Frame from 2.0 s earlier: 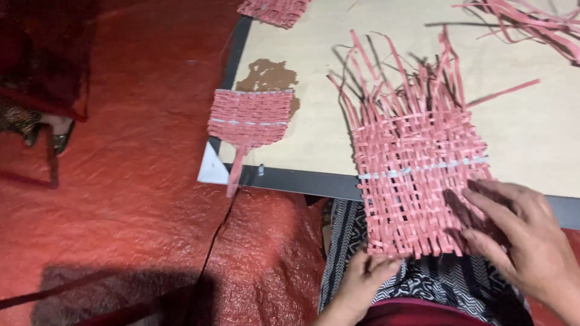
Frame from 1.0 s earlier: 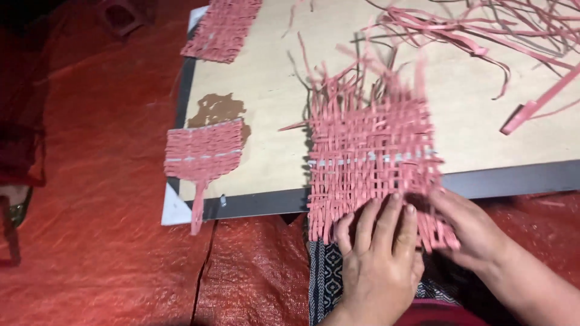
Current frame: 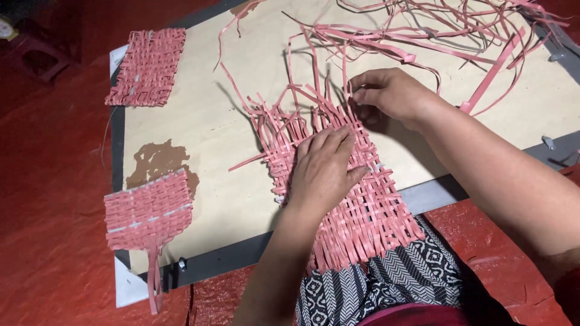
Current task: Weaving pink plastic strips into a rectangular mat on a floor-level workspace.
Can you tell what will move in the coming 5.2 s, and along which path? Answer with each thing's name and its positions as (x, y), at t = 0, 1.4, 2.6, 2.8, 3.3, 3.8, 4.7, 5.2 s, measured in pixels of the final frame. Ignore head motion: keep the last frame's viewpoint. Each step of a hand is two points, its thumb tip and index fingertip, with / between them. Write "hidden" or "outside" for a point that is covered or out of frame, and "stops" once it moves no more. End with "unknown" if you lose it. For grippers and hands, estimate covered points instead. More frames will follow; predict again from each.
pink woven mat with loose ends: (337, 186) (338, 188) (343, 189) (341, 187) (342, 187) (331, 188) (323, 188) (322, 188)
left hand: (367, 173)/(354, 137) (363, 167)/(350, 133) (374, 169)/(359, 124) (381, 166)/(363, 124) (379, 167)/(361, 125) (377, 175)/(360, 126) (340, 270)/(301, 215) (312, 262)/(310, 223)
right hand: (357, 98)/(352, 87) (379, 60)/(363, 58) (408, 226)/(390, 217) (415, 229)/(396, 218) (419, 228)/(386, 215) (405, 228)/(367, 230) (406, 172)/(397, 172) (400, 196)/(385, 200)

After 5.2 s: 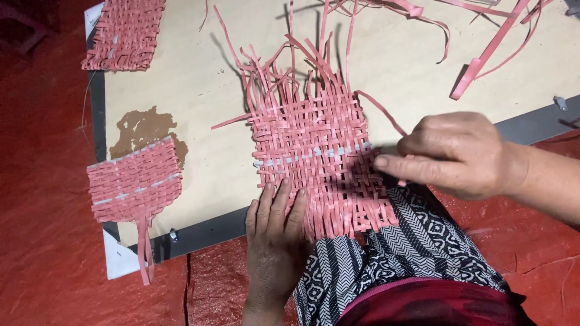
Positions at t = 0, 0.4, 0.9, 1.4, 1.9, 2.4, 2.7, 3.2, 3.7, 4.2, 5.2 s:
pink woven mat with loose ends: (315, 158) (306, 154) (301, 166) (325, 159) (324, 163) (321, 156) stops
long pink plastic strip: hidden hidden hidden outside outside outside outside (317, 63) (316, 52) (325, 35) (325, 39)
left hand: (305, 233)/(302, 193) (314, 237)/(300, 193) (344, 255)/(298, 209) (371, 110)/(361, 84) (361, 110)/(352, 88) (353, 98)/(345, 77) (353, 94)/(342, 62) (260, 59)/(269, 62) (245, 56)/(230, 44) (311, 85)/(313, 69) (311, 85)/(313, 62)
right hand: (397, 162)/(380, 165) (383, 187)/(352, 178) outside outside outside outside outside (345, 66)/(350, 86) (345, 54)/(341, 73) (350, 39)/(344, 55) (353, 38)/(344, 53)

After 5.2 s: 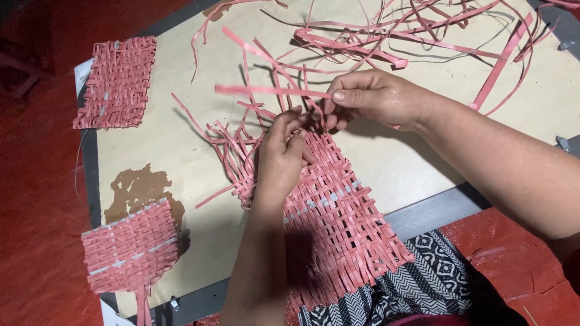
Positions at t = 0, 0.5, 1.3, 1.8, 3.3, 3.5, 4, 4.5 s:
long pink plastic strip: (308, 93) (320, 71) (311, 108) (310, 110) (312, 117) (314, 110) (313, 103) (316, 117)
left hand: (297, 135)/(298, 111) (293, 133)/(260, 112) (303, 140)/(277, 120) (309, 143)/(291, 110) (307, 144)/(288, 107) (308, 144)/(290, 107) (311, 149)/(294, 109) (313, 147)/(296, 110)
right hand: (336, 92)/(329, 106) (342, 84)/(336, 87) (333, 117)/(334, 120) (334, 120)/(330, 121) (343, 125)/(329, 118) (346, 118)/(332, 112) (344, 118)/(329, 103) (346, 126)/(324, 118)

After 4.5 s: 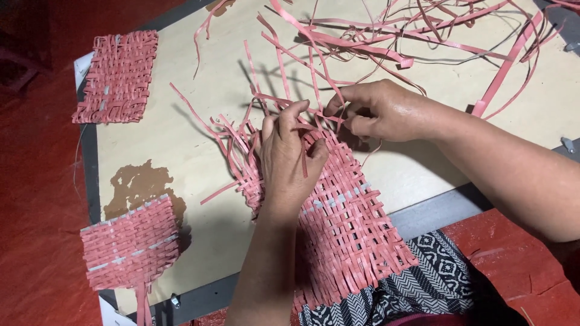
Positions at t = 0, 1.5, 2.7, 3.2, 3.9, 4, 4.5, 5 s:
long pink plastic strip: (326, 116) (330, 123) (317, 101) (319, 116) (322, 124) (322, 127) (320, 125) (324, 133)
left hand: (321, 146)/(306, 108) (315, 139)/(302, 109) (314, 139)/(305, 112) (310, 139)/(305, 120) (315, 139)/(314, 133) (316, 139)/(316, 132) stops
right hand: (357, 126)/(334, 117) (335, 120)/(327, 110) (342, 105)/(343, 107) (336, 127)/(321, 117) (344, 136)/(336, 129) (344, 140)/(335, 131) (342, 136)/(335, 128) (343, 144)/(332, 135)

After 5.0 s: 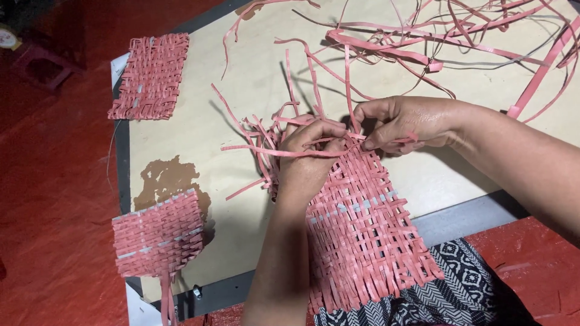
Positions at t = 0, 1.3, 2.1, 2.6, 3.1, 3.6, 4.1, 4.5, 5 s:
left hand: (341, 145)/(343, 137) (341, 138)/(341, 135) (340, 141)/(342, 134) (353, 150)/(338, 132) (354, 148)/(341, 133) (345, 137)/(341, 135) (335, 132)/(315, 100) (342, 143)/(322, 108) (322, 135)/(314, 111)
right hand: (368, 147)/(356, 137) (368, 129)/(368, 101) (361, 139)/(356, 143) (360, 139)/(353, 141) (365, 142)/(355, 142) (364, 145)/(358, 145) (362, 140)/(365, 141) (361, 143)/(366, 147) (359, 145)/(360, 149)

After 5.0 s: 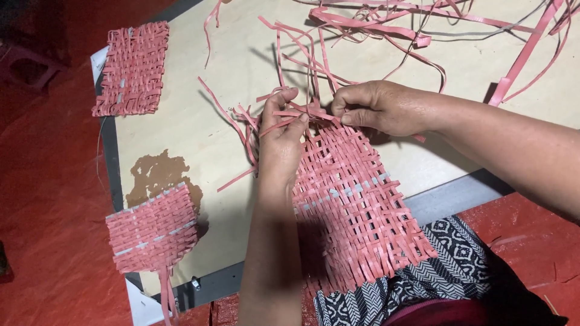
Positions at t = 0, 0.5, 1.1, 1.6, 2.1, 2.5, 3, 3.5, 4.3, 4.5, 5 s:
long pink plastic strip: (326, 116) (325, 118) (322, 111) (322, 105) (323, 115) (324, 116) (324, 119) (327, 121) (330, 126) (325, 129) (332, 125)
left hand: (305, 117)/(294, 92) (311, 121)/(294, 96) (303, 114)/(260, 99) (305, 108)/(296, 119) (325, 125)/(316, 110) (326, 129)/(321, 127) (319, 117)/(318, 111) (318, 125)/(314, 124) (314, 132)/(312, 137) (318, 133)/(314, 135) (318, 134)/(317, 134)
right hand: (344, 125)/(345, 129) (343, 126)/(346, 129) (342, 119)/(344, 122) (341, 116)/(341, 115) (341, 123)/(343, 118) (341, 125)/(345, 120) (341, 126)/(347, 122) (340, 116)/(348, 123) (368, 109)/(333, 82) (354, 112)/(333, 108) (355, 118)/(337, 120)

